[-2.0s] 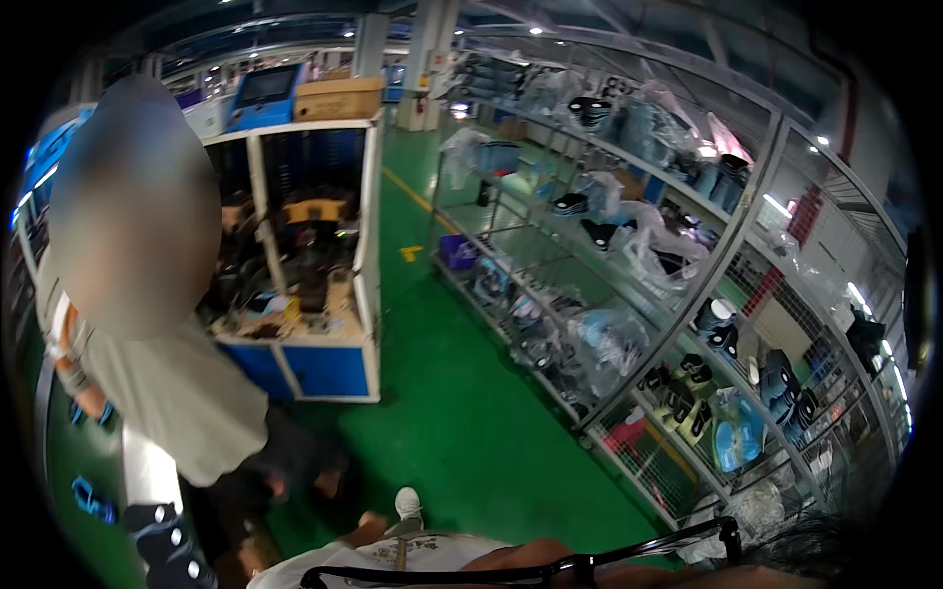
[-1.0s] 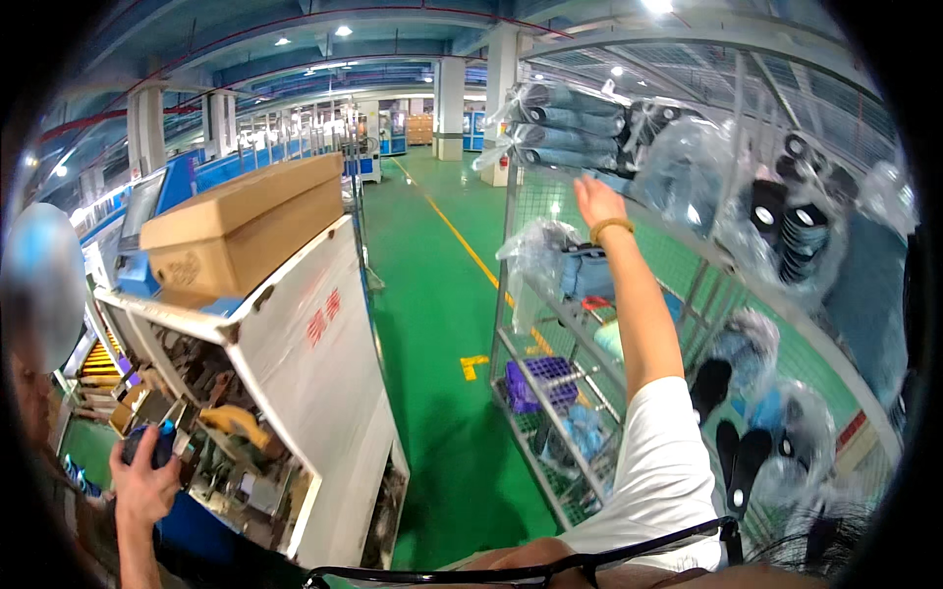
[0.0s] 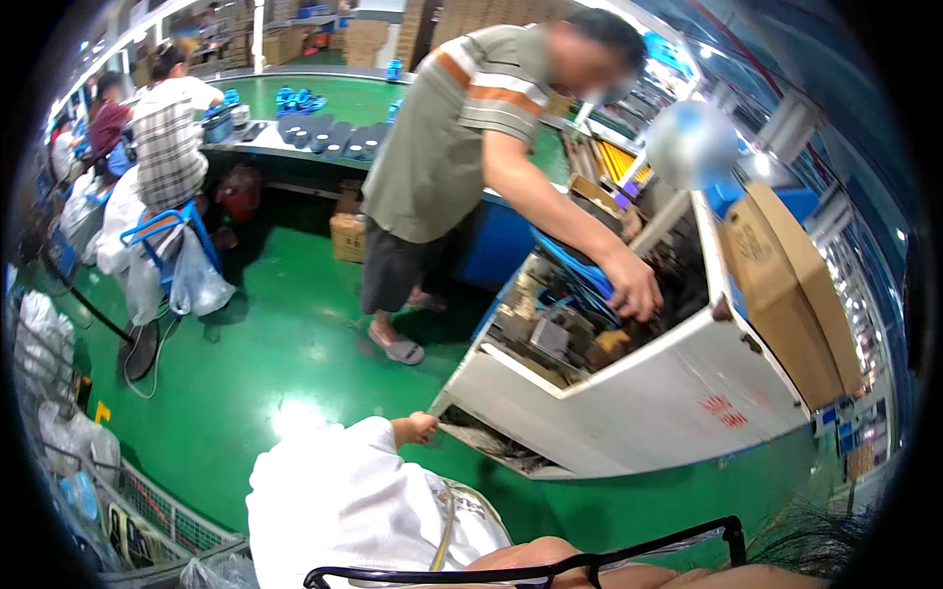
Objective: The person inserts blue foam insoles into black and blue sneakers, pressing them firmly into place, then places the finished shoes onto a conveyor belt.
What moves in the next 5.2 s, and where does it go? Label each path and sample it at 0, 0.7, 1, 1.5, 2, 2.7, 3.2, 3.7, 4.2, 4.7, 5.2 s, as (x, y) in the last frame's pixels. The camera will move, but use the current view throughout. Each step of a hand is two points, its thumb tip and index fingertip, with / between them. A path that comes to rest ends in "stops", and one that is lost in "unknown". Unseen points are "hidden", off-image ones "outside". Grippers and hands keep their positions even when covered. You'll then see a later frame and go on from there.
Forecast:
black and blue sneaker: hidden (298, 105) (298, 105) (298, 105) (298, 105) (298, 105) (311, 115) (319, 120) (318, 121) (321, 123) (325, 128)
black and blue foam insole: hidden (279, 285) (281, 280) (250, 233) (250, 172) (306, 116) (354, 107) (325, 126) (326, 130) (329, 135) (335, 142)
left hand: (433, 425)/(433, 424) (264, 303)/(292, 324) (286, 270)/(284, 282) (262, 218)/(264, 229) (248, 152)/(246, 169) (283, 103)/(284, 100) (316, 105)/(318, 103) (321, 106)/(317, 116) stops

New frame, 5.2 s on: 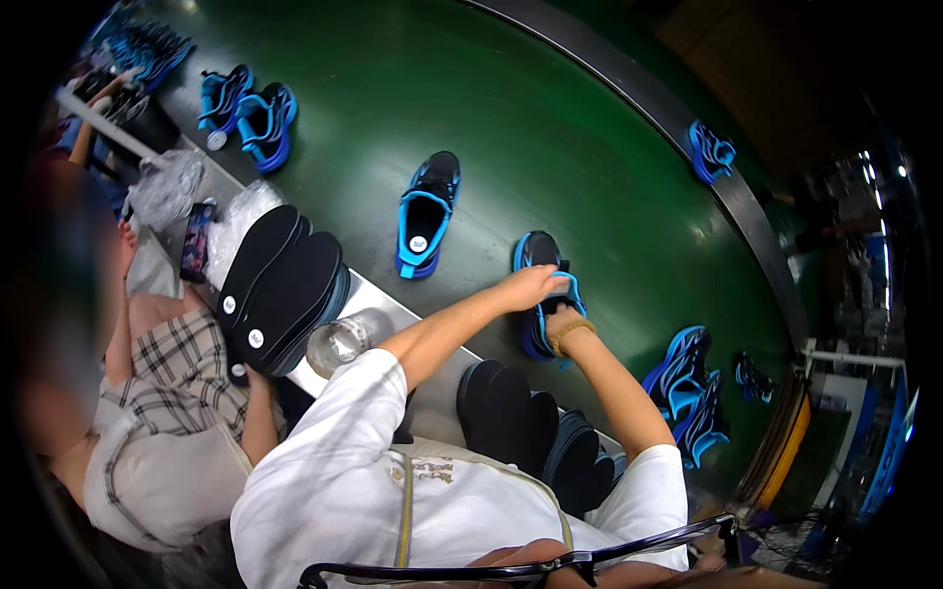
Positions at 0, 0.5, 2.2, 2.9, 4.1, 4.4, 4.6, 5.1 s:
black and blue sneaker: (427, 215) (427, 215) (427, 215) (428, 205) (409, 195) stops
black and blue sneaker: (547, 293) (553, 292) (538, 286) (544, 282) (535, 280) (526, 270) (520, 257) (496, 242)
black and blue sneaker: (678, 371) (678, 371) (678, 371) (678, 371) (678, 371) (678, 371) (678, 371) (631, 324)
black and blue sneaker: (703, 420) (703, 420) (703, 420) (703, 420) (698, 400) (674, 359) (659, 355) (659, 355)
black and blue foam insole: (551, 305) hidden (535, 293) (543, 294) (534, 297) (529, 285) (522, 264) (505, 259)
left hand: (564, 281)/(556, 277) (575, 278)/(562, 272) (550, 245)/(545, 243) (411, 194)/(425, 164) (544, 284)/(559, 258) (533, 244)/(541, 235) (522, 224)/(522, 215) (651, 348)/(672, 318)
right hand: (548, 323)/(551, 320) (550, 320)/(540, 302) (494, 436)/(508, 413) (500, 445)/(514, 426) (674, 417)/(679, 418) (642, 387)/(650, 380) (618, 433)/(648, 416) (554, 527)/(574, 525)

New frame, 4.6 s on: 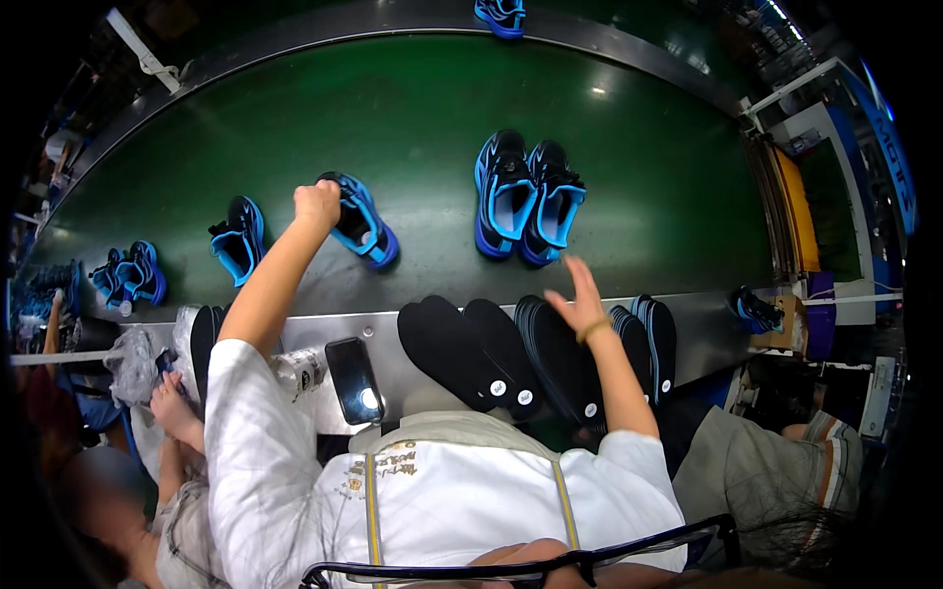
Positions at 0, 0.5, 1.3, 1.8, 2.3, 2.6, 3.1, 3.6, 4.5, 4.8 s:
black and blue sneaker: (358, 221) (329, 221) stops
black and blue sneaker: (502, 194) (498, 194) (453, 219) (448, 218) (444, 218) (444, 220) (447, 219) (446, 214) (448, 207) (457, 210)
black and blue foam insole: (355, 225) (329, 226) stops
black and blue foam insole: (563, 361) (563, 359) (479, 225) (457, 219) (455, 222) (455, 220) (459, 220) (460, 221) (462, 222) (473, 221)
left hand: (328, 200)/(327, 193) (515, 201)/(514, 163) (463, 178)/(451, 196) (453, 177)/(445, 200) (457, 184)/(438, 200) (458, 184)/(438, 201) (460, 193)/(441, 186) (467, 211)/(456, 195) (455, 229)/(444, 210) (437, 205)/(430, 197)
right hand: (548, 295)/(566, 260) (569, 420)/(588, 407) (523, 266)/(525, 263) (468, 244)/(471, 242) (476, 256)/(479, 255) (469, 250)/(474, 248) (482, 258)/(479, 250) (447, 240)/(445, 229) (490, 301)/(496, 296) (472, 290)/(473, 274)

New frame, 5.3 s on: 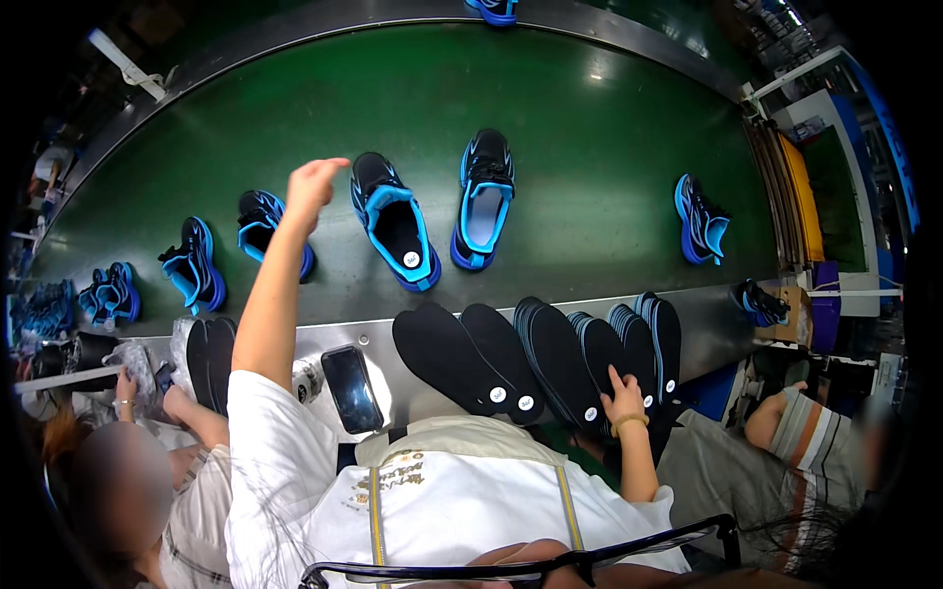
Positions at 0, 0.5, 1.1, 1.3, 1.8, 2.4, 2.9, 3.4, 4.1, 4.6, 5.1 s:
black and blue sneaker: (483, 199) (485, 201) (490, 212) (485, 220) (488, 218) (477, 221) (477, 221) (476, 224) (476, 217) (472, 231) (464, 206)
black and blue foam insole: (635, 353) (635, 353) (649, 352) (615, 315) (495, 237) (489, 232) (487, 233) (483, 237) (492, 242) (495, 257) (476, 220)
left hand: (334, 165)/(343, 168) (487, 200)/(476, 163) (504, 185)/(478, 184) (505, 189)/(480, 191) (494, 179)/(471, 195) (486, 187)/(466, 201) (486, 190)/(469, 206) (480, 194)/(467, 205) (482, 213)/(468, 192) (468, 240)/(463, 233) (447, 191)/(435, 191)
right hand: (602, 397)/(612, 367) (606, 403)/(622, 385) (669, 380)/(672, 377) (629, 321)/(628, 327) (503, 246)/(511, 249) (494, 263)/(505, 245) (487, 238)/(491, 239) (501, 262)/(496, 251) (490, 283)/(505, 272) (516, 312)/(519, 302) (676, 237)/(696, 227)

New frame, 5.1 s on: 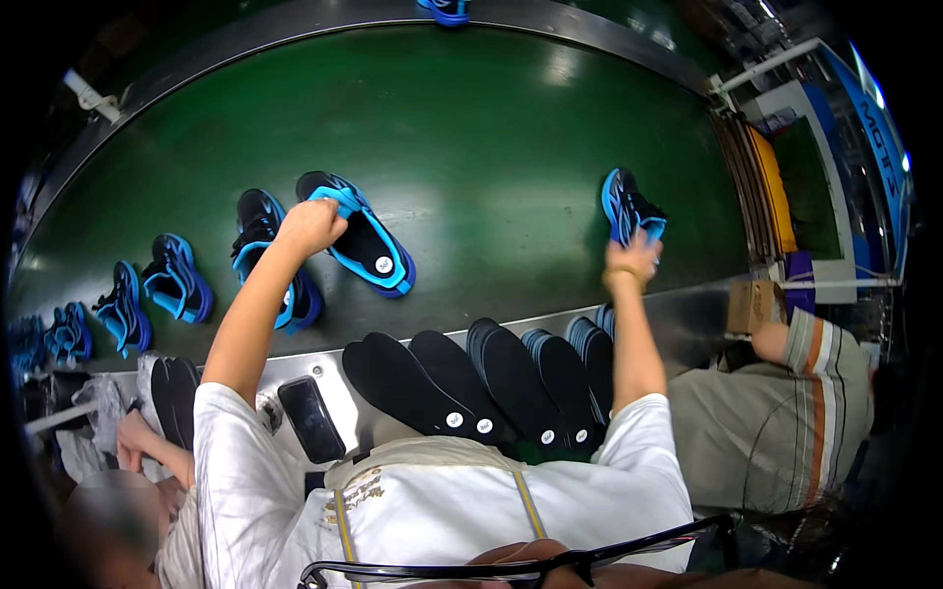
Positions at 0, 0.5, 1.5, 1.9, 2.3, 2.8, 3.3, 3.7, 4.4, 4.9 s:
black and blue sneaker: (270, 258) (270, 258) (270, 258) (270, 258) (270, 258) (270, 258) (270, 258) (258, 262) (244, 265) (244, 265)
black and blue sneaker: (357, 233) (358, 234) (351, 235) (349, 236) (324, 248) (308, 255) (335, 229) (325, 236) stops
black and blue sneaker: (631, 211) (610, 211) (451, 226) stops
black and blue foam insole: (280, 289) (280, 289) (280, 289) (280, 289) (280, 289) (280, 289) (280, 289) (262, 271) (238, 283) (238, 283)
black and blue foam insole: (368, 247) (369, 246) (357, 243) (353, 243) (336, 252) (346, 241) (353, 233) (346, 239) (330, 251) (330, 251)
black and blue foam insole: hidden hidden hidden hidden (178, 399) (178, 399) (178, 399) (181, 397) (145, 383) (261, 354)
left hand: (338, 218)/(328, 218) (339, 210)/(329, 223) (311, 201)/(307, 180) (301, 195)/(303, 180) (192, 281)/(208, 296) (258, 390)/(253, 386) (267, 398)/(252, 389) (178, 367)/(164, 367) (164, 388)/(164, 396) (271, 415)/(273, 406)
right hand: (615, 245)/(640, 232) (641, 196)/(647, 197) (595, 386)/(598, 378) (595, 396)/(606, 379) (530, 350)/(537, 333) (324, 231)/(297, 210) (347, 191)/(339, 181) (252, 239)/(236, 230) (233, 379)/(215, 354) (282, 418)/(281, 358)

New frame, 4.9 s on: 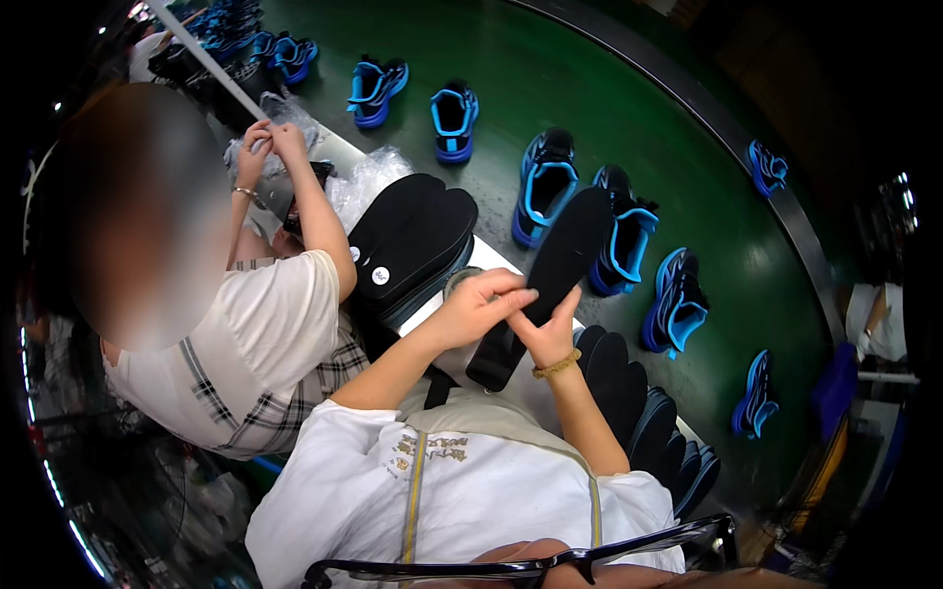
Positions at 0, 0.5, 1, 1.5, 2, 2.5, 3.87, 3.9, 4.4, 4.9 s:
black and blue sneaker: (675, 302) (675, 302) (675, 302) (669, 314) (669, 314) (665, 315) (669, 312) (667, 312) (673, 320) (666, 339)
black and blue foam insole: (566, 256) (655, 392) (713, 392) (680, 325) (672, 329) (666, 326) (670, 324) (669, 323) (672, 334) (663, 360)
black and blue foam insole: (395, 219) (434, 246) (750, 279) (728, 267) (733, 275) (731, 270) (732, 275) (729, 273) (730, 297) (720, 304)
left hand: (526, 301)/(526, 297) (415, 283)/(379, 256) (685, 309)/(684, 271) (689, 278)/(675, 278) (692, 305)/(684, 291) (693, 300)/(684, 294) (687, 299)/(677, 290) (686, 297)/(676, 287) (677, 305)/(674, 289) (673, 330)/(664, 320)
right hand: (504, 312)/(547, 273) (663, 411)/(646, 412) (707, 427)/(707, 431) (677, 347)/(675, 347) (663, 355)/(667, 352) (659, 332)/(657, 332) (639, 356)/(654, 327) (635, 350)/(652, 316) (645, 366)/(653, 351) (644, 411)/(655, 400)

